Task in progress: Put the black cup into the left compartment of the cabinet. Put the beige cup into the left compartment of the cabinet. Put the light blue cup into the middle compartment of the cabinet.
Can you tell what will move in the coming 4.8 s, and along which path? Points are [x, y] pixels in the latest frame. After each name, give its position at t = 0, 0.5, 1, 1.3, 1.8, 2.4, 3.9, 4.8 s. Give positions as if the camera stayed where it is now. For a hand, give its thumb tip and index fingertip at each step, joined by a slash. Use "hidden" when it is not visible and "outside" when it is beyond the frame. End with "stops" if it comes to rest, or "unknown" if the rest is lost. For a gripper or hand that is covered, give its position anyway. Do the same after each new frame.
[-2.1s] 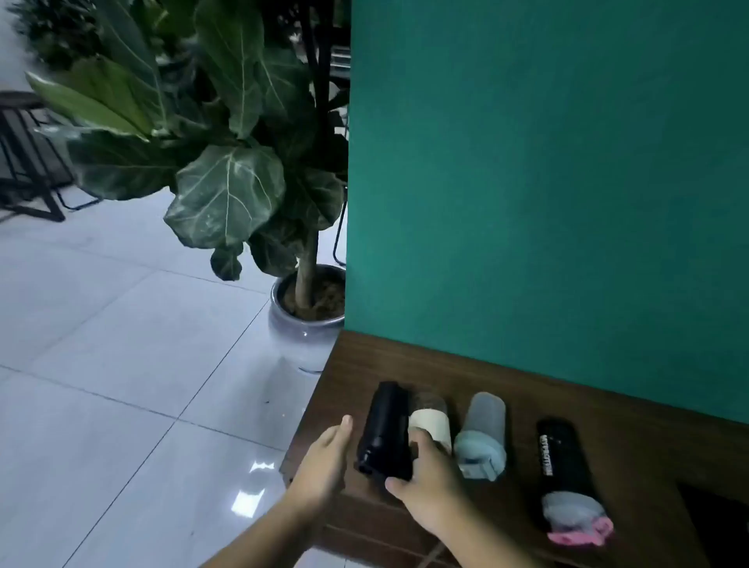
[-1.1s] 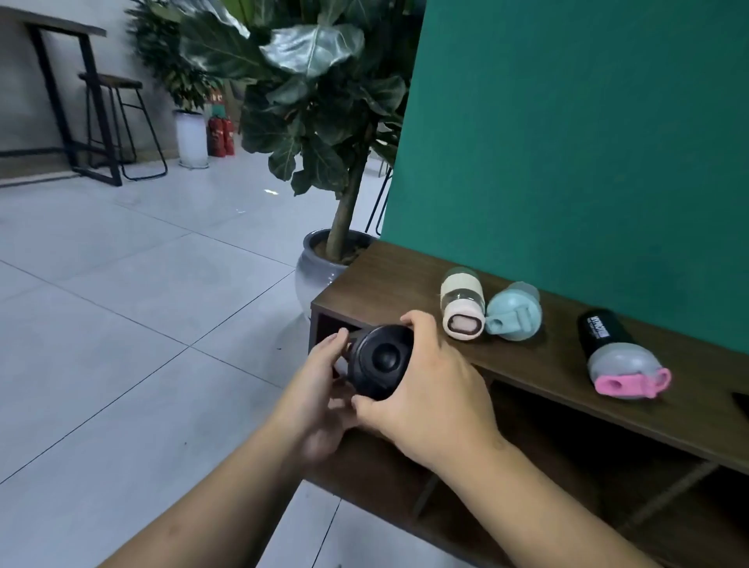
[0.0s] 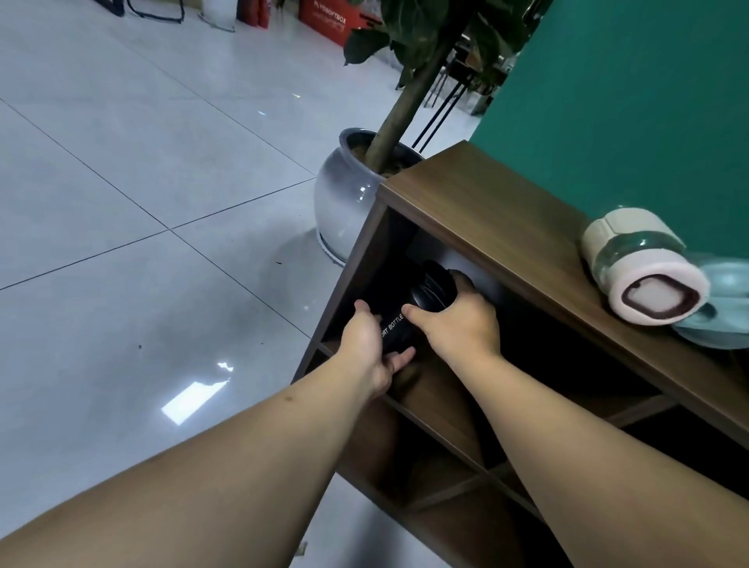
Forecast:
glass cup with beige sleeve: [638, 263] [638, 263] [638, 263] [620, 247] [624, 234] [478, 391] [487, 363] [475, 360]
light blue shaker cup: [714, 305] [714, 305] [714, 305] [714, 305] [714, 305] [714, 305] [714, 305] [703, 290]
left hand: [363, 302]/[383, 317] [368, 309]/[385, 325] [512, 311]/[541, 350] [610, 244]/[665, 293] [594, 196]/[598, 238] [458, 355]/[472, 385] [499, 355]/[511, 375] [724, 224]/[692, 257]
right hand: [400, 305]/[435, 290] [402, 304]/[449, 267] [618, 339]/[648, 283] [612, 294]/[652, 238] [667, 280]/[696, 223] [498, 406]/[532, 346] [518, 394]/[519, 353] [713, 324]/[729, 254]

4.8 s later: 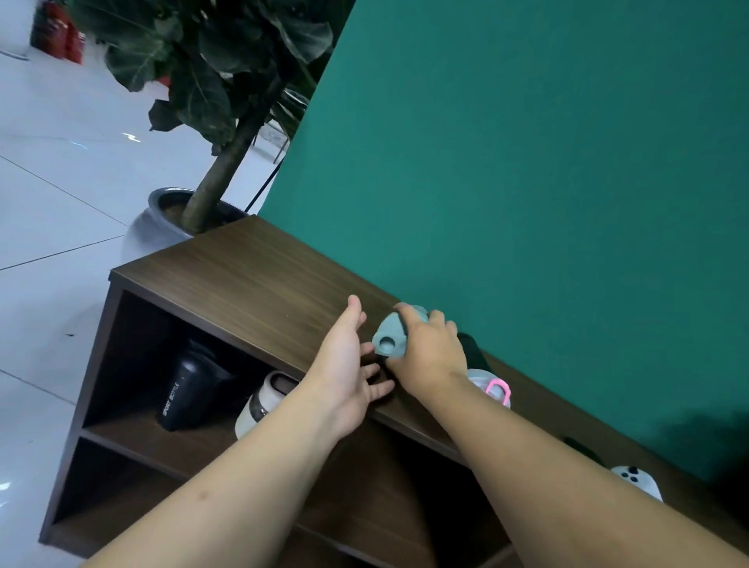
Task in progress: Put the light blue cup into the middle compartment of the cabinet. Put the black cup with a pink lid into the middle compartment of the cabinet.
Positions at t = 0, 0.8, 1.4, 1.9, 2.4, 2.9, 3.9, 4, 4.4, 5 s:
light blue shaker cup: [398, 331] [372, 534] [363, 460] [372, 458] [367, 463] stops
black cup with pink lid: [483, 375] [483, 375] [483, 375] [483, 375] [467, 383] [478, 385] [422, 507] [421, 494] [423, 482] [420, 485]
left hand: [358, 296]/[370, 313] [378, 512]/[400, 538] [351, 467]/[377, 474] [363, 482]/[391, 481] [445, 438]/[470, 446] [449, 426]/[477, 460] [413, 524]/[423, 535] [412, 526]/[413, 516] [398, 518]/[407, 501] [408, 509]/[416, 507]
right hand: [392, 356]/[399, 307] outside/[394, 494] [369, 476]/[378, 431] [375, 492]/[383, 447] [467, 425]/[503, 363] [472, 432]/[505, 377] [418, 522]/[445, 479] [416, 502]/[442, 468] [414, 490]/[465, 469] [409, 543]/[425, 514]

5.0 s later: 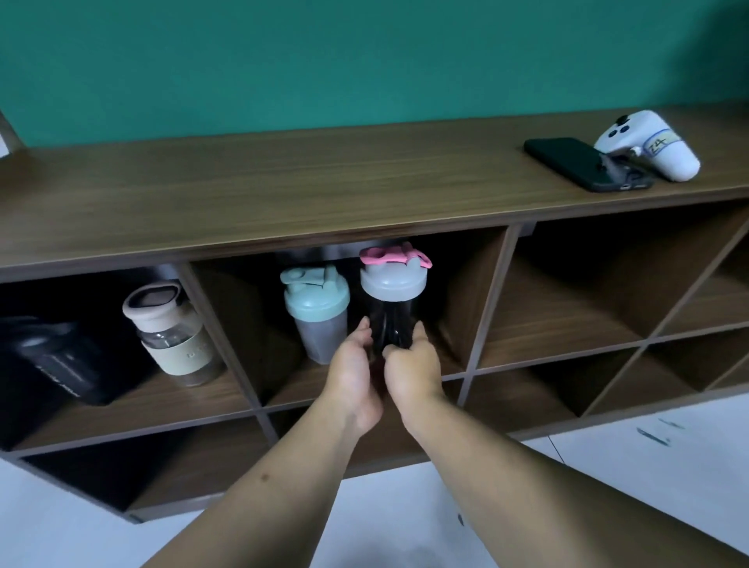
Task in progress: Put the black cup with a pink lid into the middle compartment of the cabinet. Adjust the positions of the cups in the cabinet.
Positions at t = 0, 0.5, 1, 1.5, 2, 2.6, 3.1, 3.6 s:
glass cup with beige sleeve: [176, 335] [176, 335] [176, 335] [176, 335] [174, 341] [169, 340] [160, 336] [160, 336]
left hand: [373, 328]/[389, 321] [371, 329]/[381, 320] [322, 349]/[310, 324] [303, 377]/[313, 371] [132, 372]/[176, 366] [132, 360]/[154, 359] [20, 376]/[56, 362] [39, 377]/[60, 362]
right hand: [387, 355]/[407, 321] [387, 358]/[408, 321] [342, 368]/[349, 316] [329, 389]/[317, 380] [160, 426]/[190, 362] [180, 404]/[201, 358] [67, 417]/[118, 358] [69, 412]/[112, 349]

